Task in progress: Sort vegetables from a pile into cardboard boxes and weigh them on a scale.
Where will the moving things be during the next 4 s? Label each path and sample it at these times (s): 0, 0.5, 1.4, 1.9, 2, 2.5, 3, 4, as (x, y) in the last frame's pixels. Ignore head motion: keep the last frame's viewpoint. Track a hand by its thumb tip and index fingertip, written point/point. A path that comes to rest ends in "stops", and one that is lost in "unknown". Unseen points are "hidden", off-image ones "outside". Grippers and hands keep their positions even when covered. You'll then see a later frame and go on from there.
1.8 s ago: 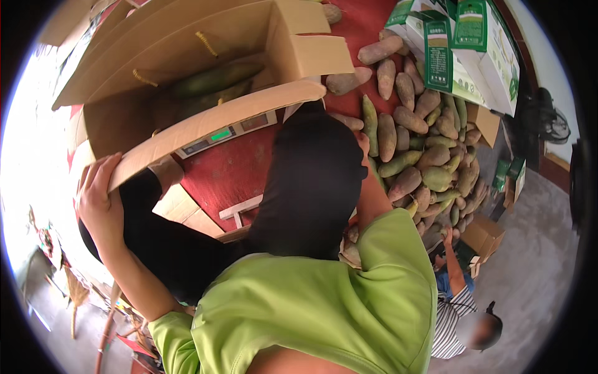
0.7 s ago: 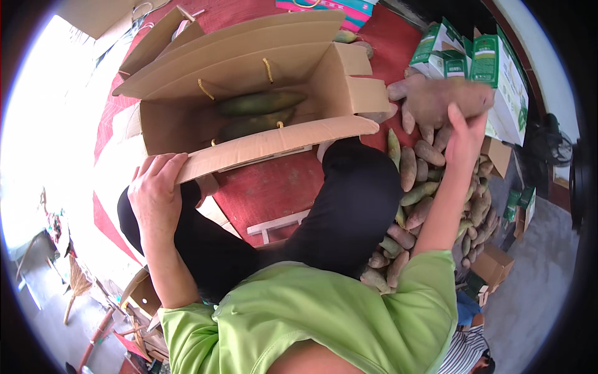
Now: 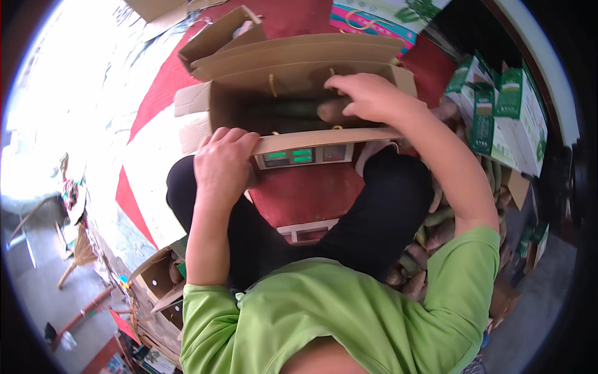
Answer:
open radish carton with brown side flaps: (299, 103) (316, 102) (317, 101) (316, 101) (318, 106) (320, 102) (313, 103) (309, 93)
reddish-brown radish: (338, 110) hidden hidden hidden hidden (342, 124) stops
short green radish: hidden hidden (390, 240) (386, 225) (386, 222) (454, 171) (378, 65) (286, 114)
left hand: (247, 149)/(256, 138) (233, 144)/(246, 131) (224, 139)/(234, 127) (223, 151)/(238, 134) (226, 154)/(241, 135) (232, 155)/(248, 139) (242, 150)/(253, 137) (220, 158)/(232, 139)
right hand: (352, 110)/(332, 86) (448, 144)/(450, 136) (387, 240)/(400, 244) (382, 227)/(395, 232) (383, 227)/(397, 227) (450, 177)/(472, 165) (382, 92)/(404, 45) (407, 165)/(407, 165)

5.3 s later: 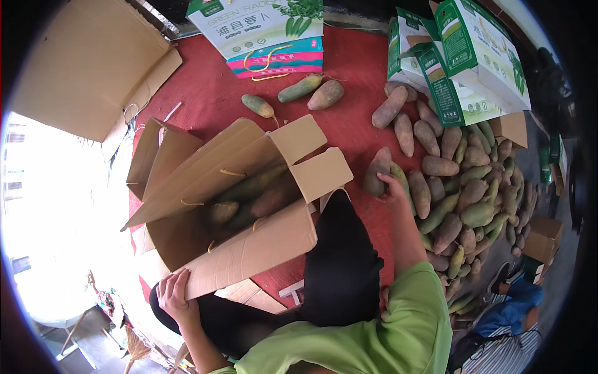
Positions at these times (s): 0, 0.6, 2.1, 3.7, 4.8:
open radish carton with brown side flaps: (238, 206) (228, 215) (235, 203) (219, 218) (208, 217)
plump purplish radish: (377, 172) (364, 149) (261, 173) stops
long green radish: (403, 184) (403, 184) (400, 183) hidden (285, 126)
left hand: (186, 286)/(184, 273) (194, 283)/(191, 273) (185, 286)/(185, 269) (196, 282)/(193, 271) (197, 278)/(196, 274)
right hand: (378, 174)/(379, 173) (388, 200)/(373, 119) (403, 200)/(405, 192) (359, 163)/(365, 149) (250, 207)/(233, 144)

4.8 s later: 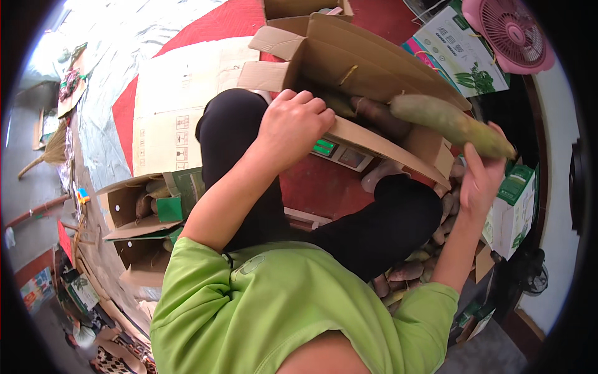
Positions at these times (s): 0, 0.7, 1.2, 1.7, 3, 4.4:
open radish carton with brown side flaps: (360, 98) (370, 110) (385, 120) (385, 120) (371, 104) (375, 101)
long green radish: (451, 123) (343, 87) (343, 87) (343, 87) (343, 87) hidden
green radish with long root: (385, 248) (385, 248) (385, 248) (387, 252) (481, 196) hidden
left hand: (320, 124)/(323, 120) (320, 110)/(331, 99) (315, 101)/(330, 86) (314, 102)/(330, 88) (333, 127)/(340, 119) (330, 119)/(345, 89)
right hand: (468, 146)/(488, 123) (426, 217)/(429, 212) (356, 255)/(354, 255) (383, 249)/(382, 249) (454, 225)/(463, 210) (469, 144)/(472, 137)

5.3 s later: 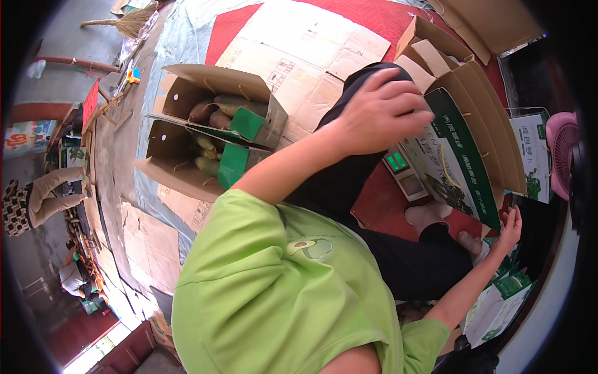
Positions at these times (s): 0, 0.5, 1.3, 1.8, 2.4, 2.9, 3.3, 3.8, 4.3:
filled green and white radish carton: (194, 159) (194, 159) (198, 162) (185, 175) (185, 171) (185, 184) (183, 203) (155, 202) (155, 202)
left hand: (413, 128)/(428, 120) (275, 171)/(275, 168) (269, 173)/(267, 163) (250, 193)/(245, 189) (140, 182)/(130, 187) (155, 210)/(152, 215) (142, 221)/(131, 222) (197, 132)/(199, 128) (189, 150)/(189, 151)

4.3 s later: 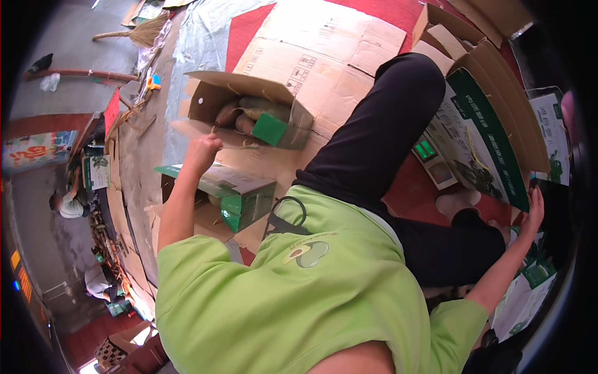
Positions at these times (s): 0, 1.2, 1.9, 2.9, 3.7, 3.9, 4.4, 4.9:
open radish carton with brown side flaps: (486, 131) (486, 131) (492, 133) (482, 131) (491, 90) (460, 42) (274, 20) (238, 102)
filled green and white radish carton: (248, 114) hidden hidden (222, 142) stops
left hand: (217, 148)/(217, 149) (456, 75)/(473, 60) (484, 108)/(492, 94) (486, 128)/(487, 126) (462, 61)/(464, 60) (421, 13)/(424, 11) (226, 33)/(225, 31) (198, 116)/(199, 119)
right hand: (537, 190)/(536, 185) (534, 198)/(534, 195) (536, 196)/(536, 192) (543, 163)/(545, 160) (550, 88)/(554, 88) unknown

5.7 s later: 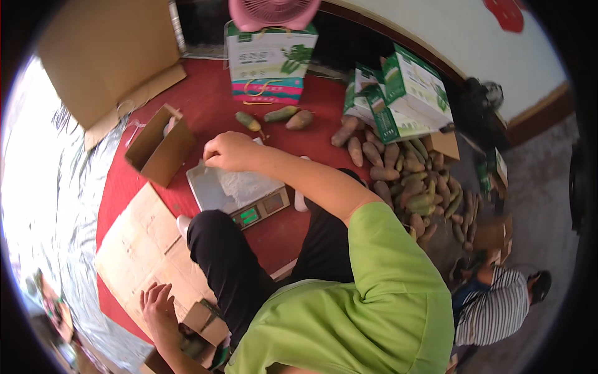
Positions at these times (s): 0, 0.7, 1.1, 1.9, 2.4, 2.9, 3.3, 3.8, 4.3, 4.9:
empty green and white radish carton: (418, 86) (418, 86) (418, 86) (421, 96) (421, 101) (414, 104) (413, 107) (431, 110) (329, 100) (238, 149)
left hand: (171, 300)/(168, 288) (271, 197)/(274, 188) (253, 203)/(256, 193) (253, 208)/(254, 199) (245, 214)/(241, 206) (248, 215)/(247, 204) (241, 220)/(239, 209) (238, 218)/(239, 206) (227, 194)/(221, 164) (215, 201)/(220, 193)
right hand: (210, 164)/(211, 161) (377, 133)/(380, 128) (390, 105)/(396, 97) (393, 108)/(402, 105) (380, 83)/(395, 83) (378, 100)/(387, 102) (387, 111)/(387, 112) (434, 102)/(431, 103) (408, 103)/(404, 104) (310, 108)/(312, 113)

